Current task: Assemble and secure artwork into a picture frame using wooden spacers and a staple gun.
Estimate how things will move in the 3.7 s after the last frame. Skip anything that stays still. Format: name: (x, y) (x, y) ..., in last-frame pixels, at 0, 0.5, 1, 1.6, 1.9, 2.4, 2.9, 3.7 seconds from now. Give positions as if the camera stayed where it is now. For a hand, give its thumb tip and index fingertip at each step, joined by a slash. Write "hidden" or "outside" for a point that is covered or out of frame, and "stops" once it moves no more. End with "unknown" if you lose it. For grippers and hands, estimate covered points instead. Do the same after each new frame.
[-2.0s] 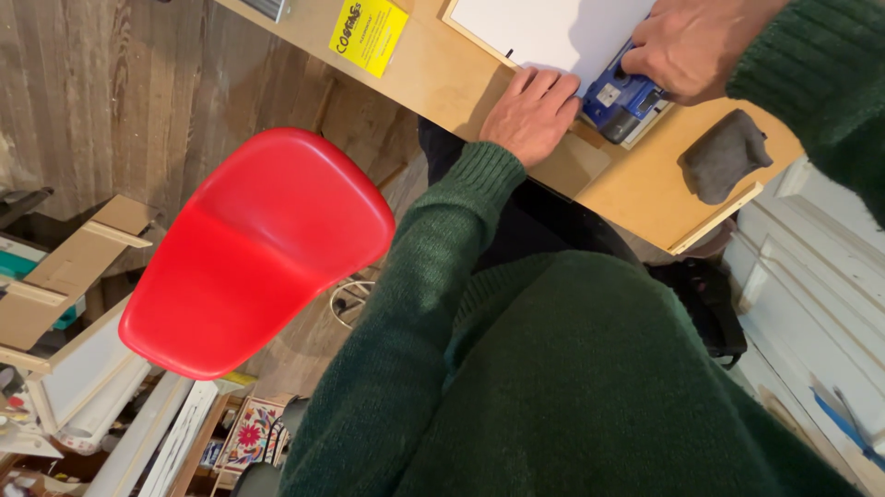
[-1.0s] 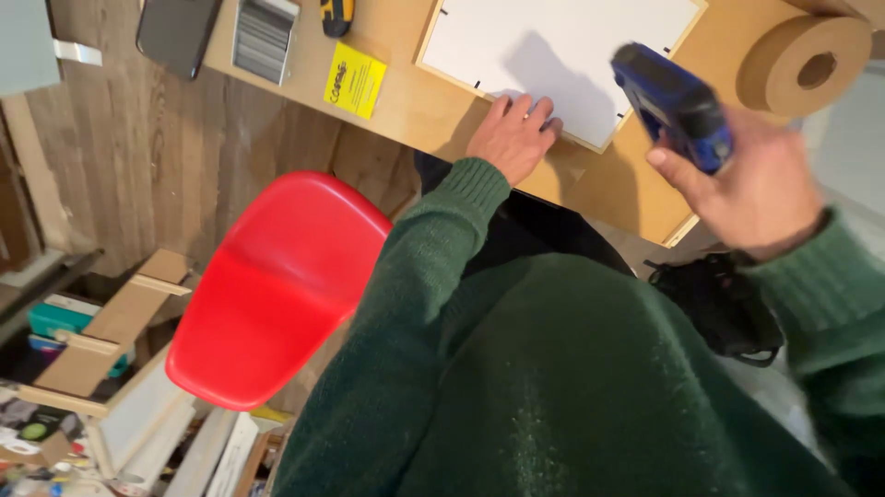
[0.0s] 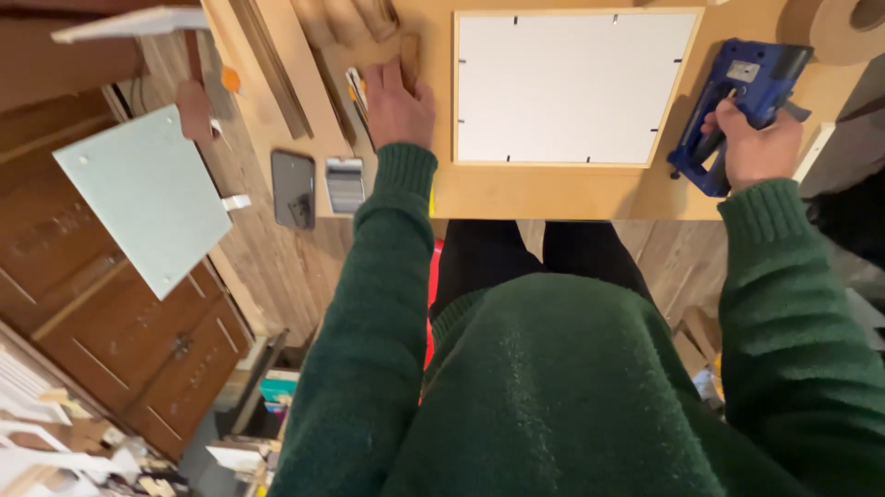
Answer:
wooden picture frame with white backing: (571, 88) (571, 88) (567, 99) (570, 181) (584, 303) (436, 262) (183, 269) (111, 301)
small wooden block: (409, 58) (405, 85) stops
left hand: (419, 82)/(398, 60) (471, 125)/(455, 97) (476, 122)/(445, 102) (420, 265)/(423, 245) outside (232, 436)/(242, 416) (151, 380)/(156, 362) (95, 321)/(101, 307)
right hand: (725, 106)/(724, 106) (661, 141)/(703, 113) (656, 113)/(674, 98) (705, 228)/(713, 192) (800, 413)/(794, 348) (443, 372)/(440, 335) outside outside

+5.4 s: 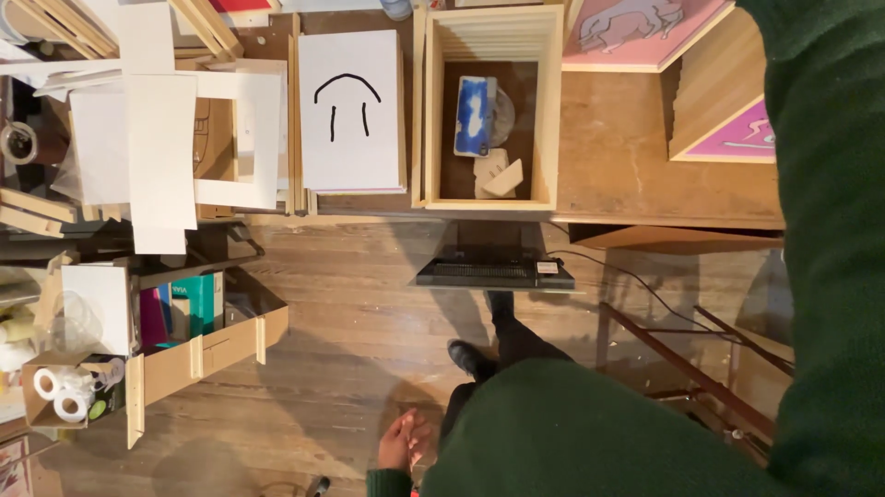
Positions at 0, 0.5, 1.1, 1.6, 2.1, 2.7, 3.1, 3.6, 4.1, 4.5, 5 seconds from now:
left hand: (408, 417)/(414, 409) (413, 415)/(418, 407) (409, 388)/(417, 385) (384, 340)/(388, 339) (419, 332)/(413, 331) (506, 425)/(504, 419) outside/(557, 496) outside outside outside outside

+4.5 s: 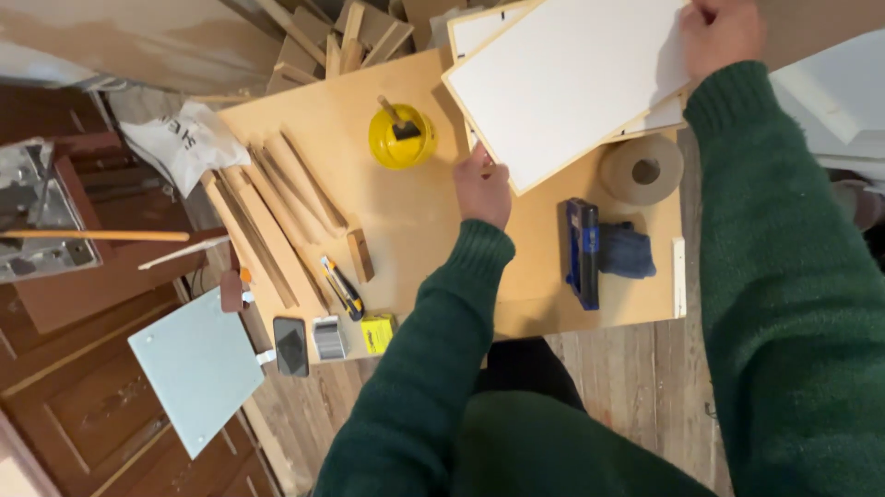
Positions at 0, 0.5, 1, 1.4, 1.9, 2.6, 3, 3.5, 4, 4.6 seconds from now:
blue staple gun: (582, 253) (582, 253) (582, 253) (582, 253) (582, 253) (591, 250) (600, 264) (439, 254) (410, 248) (408, 248)
wooden picture frame with white backing: (574, 76) (562, 173) (481, 251) (481, 242) (473, 241) stops
small wooden block: (359, 255) (359, 255) (359, 255) (359, 255) (359, 255) (389, 236) (366, 244) (392, 236) stops
left hand: (503, 168)/(495, 141) (434, 269)/(424, 239) (413, 297)/(403, 278) (415, 281)/(409, 263) (381, 277)/(357, 260) (397, 254)/(374, 239) (379, 250)/(356, 243) (402, 250)/(381, 235) stops
right hand: (697, 14)/(696, 8) (664, 210)/(688, 176) (543, 271)/(563, 250) (541, 262)/(564, 238) (630, 241)/(659, 223) (597, 252)/(614, 245) (600, 267)/(609, 258) (454, 271)/(469, 254) (427, 262)/(440, 243) (425, 258)/(437, 242)

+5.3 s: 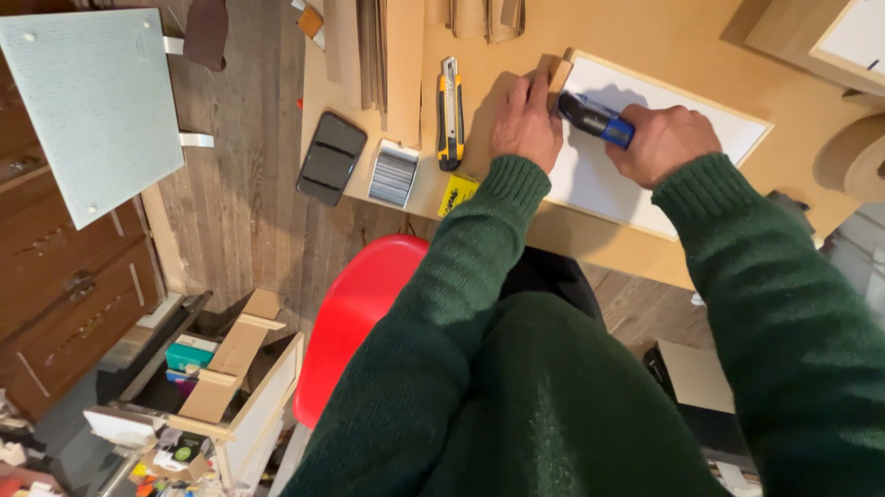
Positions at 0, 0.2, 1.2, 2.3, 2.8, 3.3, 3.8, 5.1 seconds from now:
blue staple gun: (599, 120) (600, 121) (568, 180) (576, 183) (583, 184) (630, 181) (727, 155) (715, 155)
small wooden block: (559, 81) (560, 78) (532, 138) (610, 201) (752, 192) (741, 153) stops
left hand: (558, 116)/(544, 62) (555, 117)/(543, 64) (533, 172)/(518, 126) (600, 240)/(580, 217) (573, 182)/(576, 182) (625, 214)/(626, 191) (710, 164)/(721, 142) (700, 162)/(704, 143)
right hand: (611, 140)/(631, 128) (609, 139)/(630, 126) (575, 204)/(594, 188) (623, 233)/(621, 200) (740, 195)/(758, 194) (732, 166)/(768, 153) stops

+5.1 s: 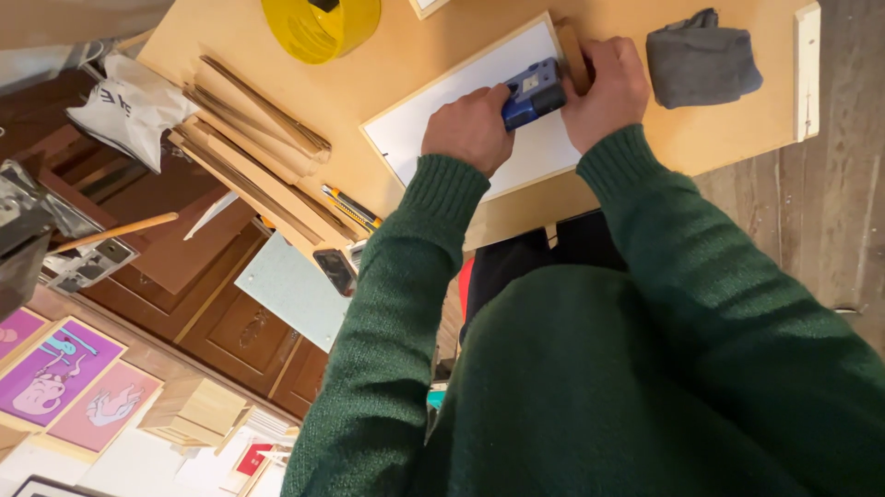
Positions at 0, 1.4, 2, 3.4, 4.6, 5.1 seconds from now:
blue staple gun: (530, 97) (548, 162) (552, 163) (464, 246) (419, 159) (422, 161)
small wooden block: (573, 58) (598, 124) (598, 125) (384, 101) (409, 92) (409, 97)
left hand: (505, 127)/(501, 104) (535, 185)/(530, 167) (537, 185)/(531, 173) (471, 275)/(465, 257) (402, 116)/(389, 91) (394, 120)/(388, 94)
right hand: (567, 78)/(582, 47) (592, 141)/(608, 112) (590, 139)/(607, 119) (405, 103)/(399, 81) (413, 173)/(435, 174) (414, 173)/(435, 176)

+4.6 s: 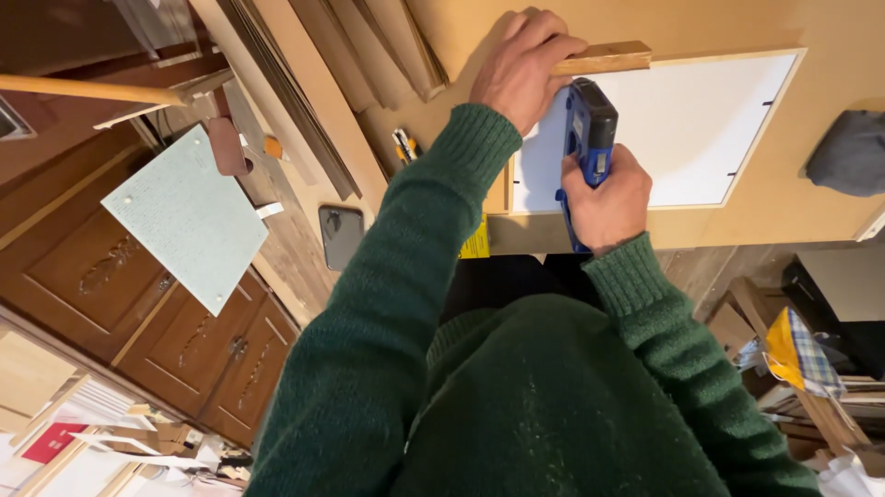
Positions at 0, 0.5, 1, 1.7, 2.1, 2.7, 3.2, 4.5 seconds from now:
blue staple gun: (588, 145) (589, 149) (638, 168) (705, 140) (704, 136) (711, 128) (753, 245) hidden
small wooden block: (602, 59) (604, 66) (605, 59) (715, 48) (718, 44) (725, 30) (532, 230) (569, 211)
left hand: (564, 82)/(579, 46) (558, 83)/(582, 51) (578, 76)/(580, 49) (676, 69)/(701, 29) (675, 69)/(701, 31) (678, 48)/(697, 26) (550, 222)/(518, 211) (558, 217)/(535, 196)
right hand: (570, 159)/(589, 168) (571, 159)/(586, 170) (622, 177)/(637, 178) (692, 151)/(704, 158) (688, 148)/(700, 155) (697, 151)/(707, 159) (748, 249)/(746, 241) unknown

